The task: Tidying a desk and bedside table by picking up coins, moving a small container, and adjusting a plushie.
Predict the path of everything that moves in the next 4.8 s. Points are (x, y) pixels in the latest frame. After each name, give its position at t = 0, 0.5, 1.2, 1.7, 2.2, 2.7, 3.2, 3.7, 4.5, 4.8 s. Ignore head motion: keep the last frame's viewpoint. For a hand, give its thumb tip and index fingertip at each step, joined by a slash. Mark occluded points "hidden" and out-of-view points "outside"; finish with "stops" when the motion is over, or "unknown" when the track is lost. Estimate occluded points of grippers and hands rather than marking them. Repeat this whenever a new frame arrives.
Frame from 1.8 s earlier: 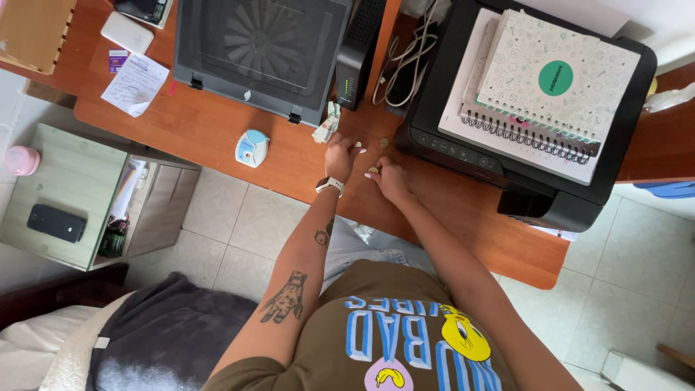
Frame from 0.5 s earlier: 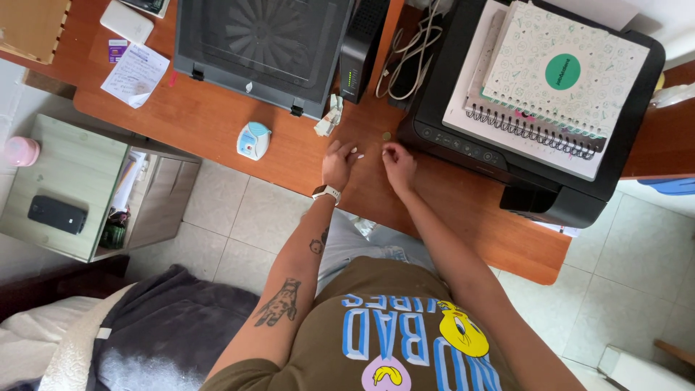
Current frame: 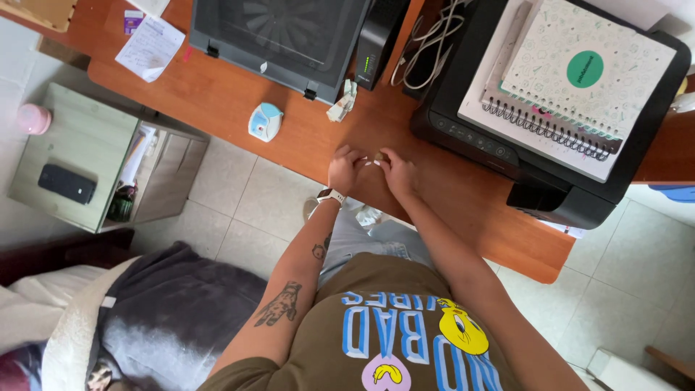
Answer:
small coins: (378, 156) (376, 165) (372, 176) (361, 188) (365, 193) (359, 210) hidden hidden hidden hidden
left hand: (369, 158)/(366, 153) (364, 161)/(359, 152) (352, 160)/(337, 156) (360, 178)/(355, 174) (368, 189)/(365, 184) (368, 196)/(364, 193) (320, 188)/(318, 189) (251, 222)/(251, 225) (159, 294)/(150, 288) (162, 272)/(118, 275)
right hand: (380, 160)/(381, 148) (368, 175)/(370, 166) (364, 180)/(361, 200) (373, 170)/(363, 181) (371, 187)/(360, 193) (369, 198)/(366, 202) (309, 185)/(310, 189) (260, 191)/(260, 195) (159, 278)/(156, 286) (153, 246)/(155, 251)

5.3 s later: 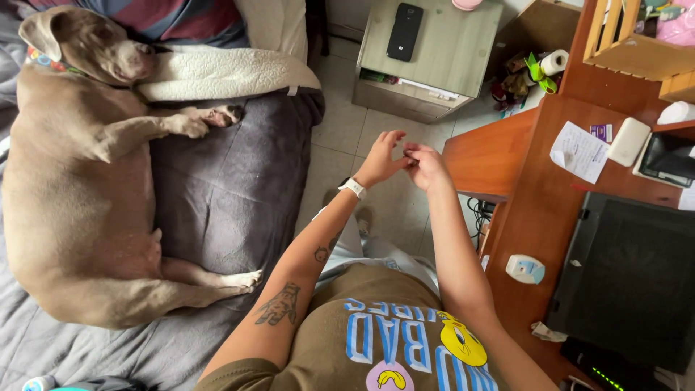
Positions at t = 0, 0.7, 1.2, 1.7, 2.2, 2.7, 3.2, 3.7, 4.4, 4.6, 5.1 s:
small coins: hidden (412, 69) (421, 33) (431, 46) (438, 55) (444, 62) (485, 41) (485, 33) (483, 31) (482, 30) (495, 26)
left hand: (410, 163)/(404, 133) (419, 36)/(425, 59) outside/(449, 13) outside (442, 5)/(466, 26) (443, 49)/(452, 59) (457, 46)/(457, 52) (460, 41)/(461, 45) (456, 43)/(456, 47) (455, 41)/(456, 45) (473, 60)/(472, 66)
right hand: (405, 151)/(404, 143) (409, 78)/(406, 72) (413, 52)/(421, 35) (420, 38)/(426, 28) (426, 51)/(435, 45) (434, 59)/(441, 58) (483, 46)/(488, 39) (482, 37)/(487, 30) (476, 33)/(486, 28) (478, 31)/(482, 29) (476, 66)/(494, 55)

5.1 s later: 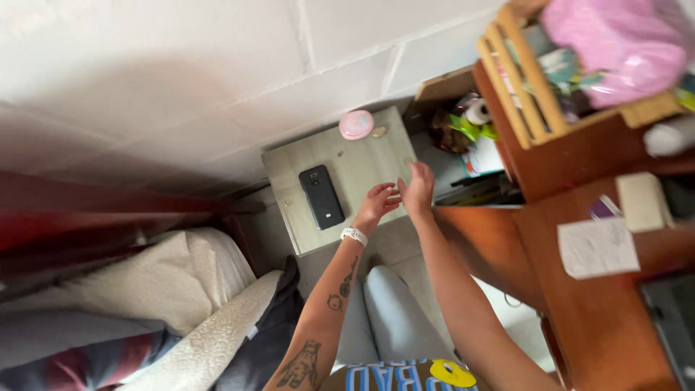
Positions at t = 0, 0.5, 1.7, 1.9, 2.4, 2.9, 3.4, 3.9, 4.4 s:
folded banknotes: hidden hidden outside outside outside outside (414, 352) (439, 375) (441, 361)
left hand: (391, 186)/(394, 183) (537, 313)/(539, 309) outside outside (618, 343)/(598, 334) (462, 327)/(449, 315) (399, 321)/(389, 294) (427, 335)/(410, 270) (437, 379)/(423, 296)
right hand: (398, 178)/(408, 161) (537, 324)/(544, 314) outside outside (604, 373)/(616, 357) (460, 339)/(466, 322) (447, 277)/(448, 275) (412, 304)/(424, 299) (430, 281)/(433, 277)

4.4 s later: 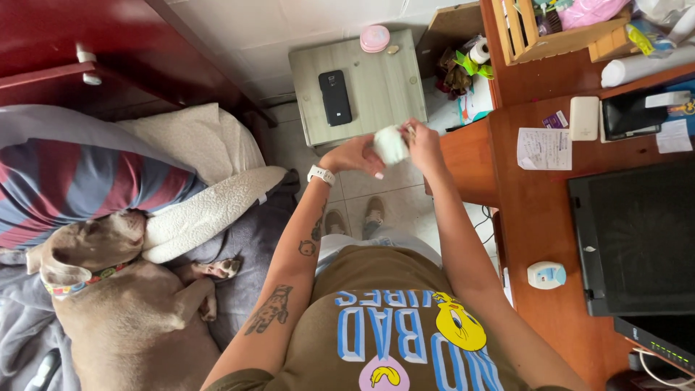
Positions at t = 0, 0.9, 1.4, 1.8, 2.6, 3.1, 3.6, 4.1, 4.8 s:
folded banknotes: (392, 144) (380, 150) (375, 128) (386, 143) (384, 137) (396, 136) (392, 140) (395, 145) (396, 138)
left hand: (390, 180)/(391, 141) (371, 154)/(380, 141) (373, 139)/(373, 114) (383, 141)/(378, 140) (376, 133)/(363, 122) (396, 138)/(396, 132) (386, 138)/(387, 136) (394, 141)/(386, 135) (380, 148)/(379, 154)
right hand: (398, 132)/(400, 131) (378, 148)/(383, 145) (384, 130)/(394, 131) (380, 133)/(387, 135) (379, 139)/(387, 130) (388, 143)/(398, 131) (391, 136)/(386, 134) (386, 147)/(400, 136) (417, 124)/(415, 135)

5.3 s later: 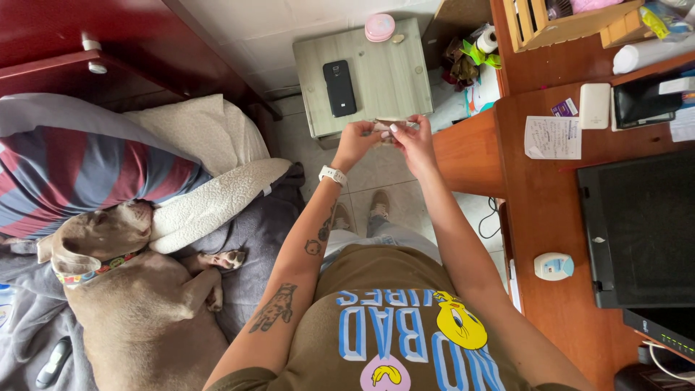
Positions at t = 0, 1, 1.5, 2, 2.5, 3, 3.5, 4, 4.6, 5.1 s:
folded banknotes: (391, 129) (389, 124) (392, 128) (393, 128) (388, 141) (382, 140) (384, 139) (393, 127) (403, 80) (413, 61)
left hand: (389, 135)/(385, 134) (398, 135)/(393, 119) (391, 128)/(384, 126) (389, 117)/(389, 118) (388, 139)/(387, 140) (375, 130)/(381, 134) (385, 130)/(384, 135) (395, 120)/(392, 124) (395, 79)/(397, 71) (410, 71)/(413, 63)
right hand: (392, 124)/(408, 117) (391, 121)/(390, 119) (403, 116)/(405, 115) (411, 120)/(407, 119) (396, 124)/(391, 125) (393, 122)/(390, 123) (380, 124)/(389, 128) (392, 114)/(400, 113) (403, 72)/(409, 77) (412, 57)/(416, 51)

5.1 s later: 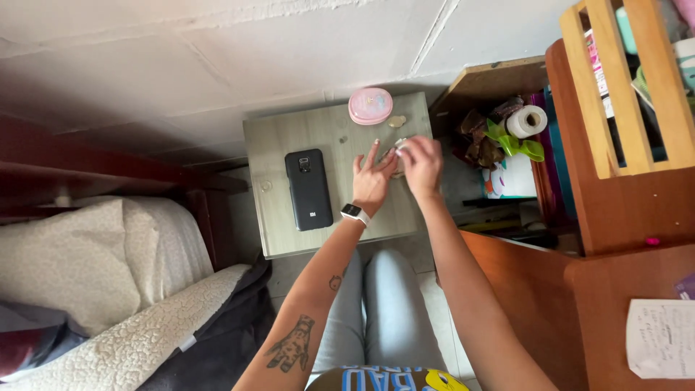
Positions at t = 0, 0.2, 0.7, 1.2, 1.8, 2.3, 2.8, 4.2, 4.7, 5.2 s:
white handwritten paper receipt: (662, 339) (662, 339) (662, 339) (662, 339) (662, 339) (651, 326) (617, 337) outside outside hidden
left hand: (393, 167)/(398, 156) (391, 168)/(397, 160) (393, 171)/(395, 146) (406, 235)/(402, 204) (515, 368)/(531, 343) (575, 350)/(585, 314) (554, 316)/(550, 274) outside outside (611, 262)/(620, 249)
right hand: (396, 150)/(402, 144) (398, 167)/(394, 151) (399, 163)/(400, 142) (411, 237)/(414, 222) outside (578, 382)/(612, 361) (583, 366)/(604, 349) outside outside (653, 326)/(682, 299)

